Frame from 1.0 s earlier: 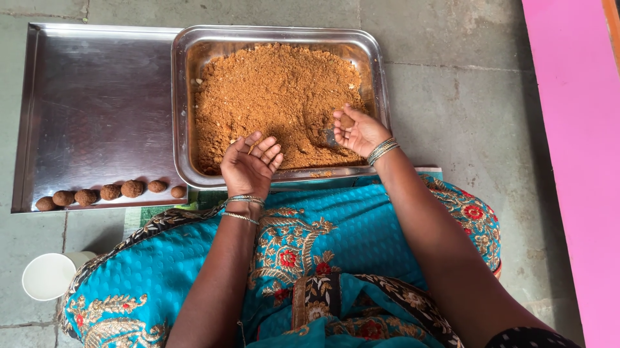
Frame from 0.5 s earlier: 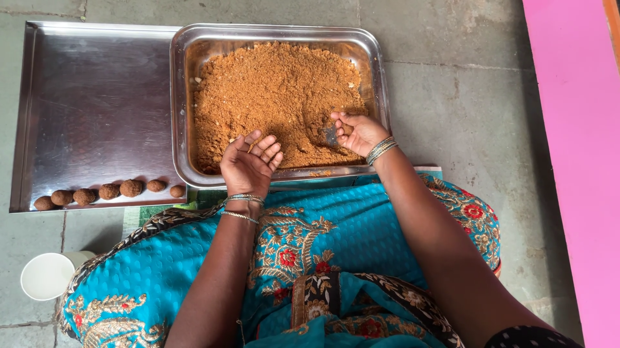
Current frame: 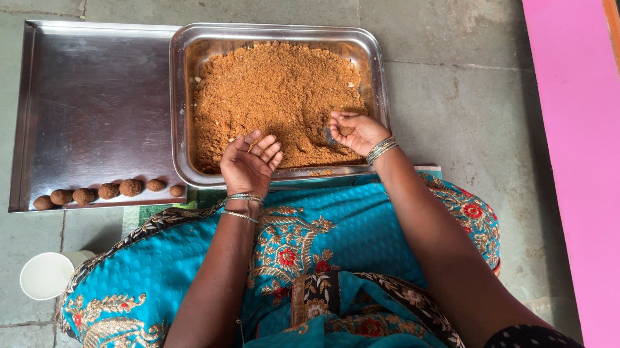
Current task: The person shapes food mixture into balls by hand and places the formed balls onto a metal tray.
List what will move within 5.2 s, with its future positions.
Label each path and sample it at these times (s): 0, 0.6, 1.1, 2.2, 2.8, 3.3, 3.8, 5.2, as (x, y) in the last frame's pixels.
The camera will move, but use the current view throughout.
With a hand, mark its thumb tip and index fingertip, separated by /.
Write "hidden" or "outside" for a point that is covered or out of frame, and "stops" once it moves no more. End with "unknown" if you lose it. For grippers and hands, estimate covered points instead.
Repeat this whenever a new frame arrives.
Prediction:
small brown food ball: (346, 130) (345, 124) (345, 130) (343, 122) (337, 123) (347, 127) (342, 129) (333, 131)

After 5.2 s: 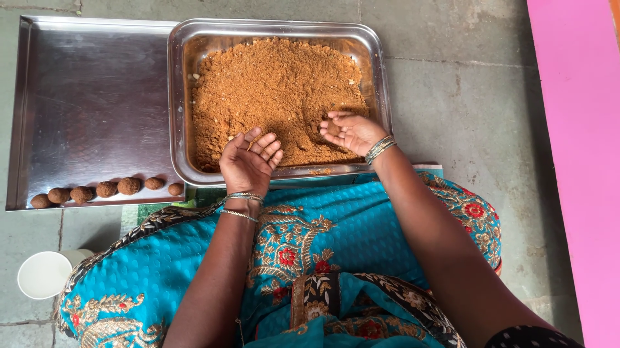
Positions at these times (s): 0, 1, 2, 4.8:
small brown food ball: (333, 129) (342, 122) (347, 124) (334, 125)
right hand: (335, 113)/(330, 115) (338, 109)/(335, 113) (343, 102)/(342, 113) (340, 110)/(330, 110)

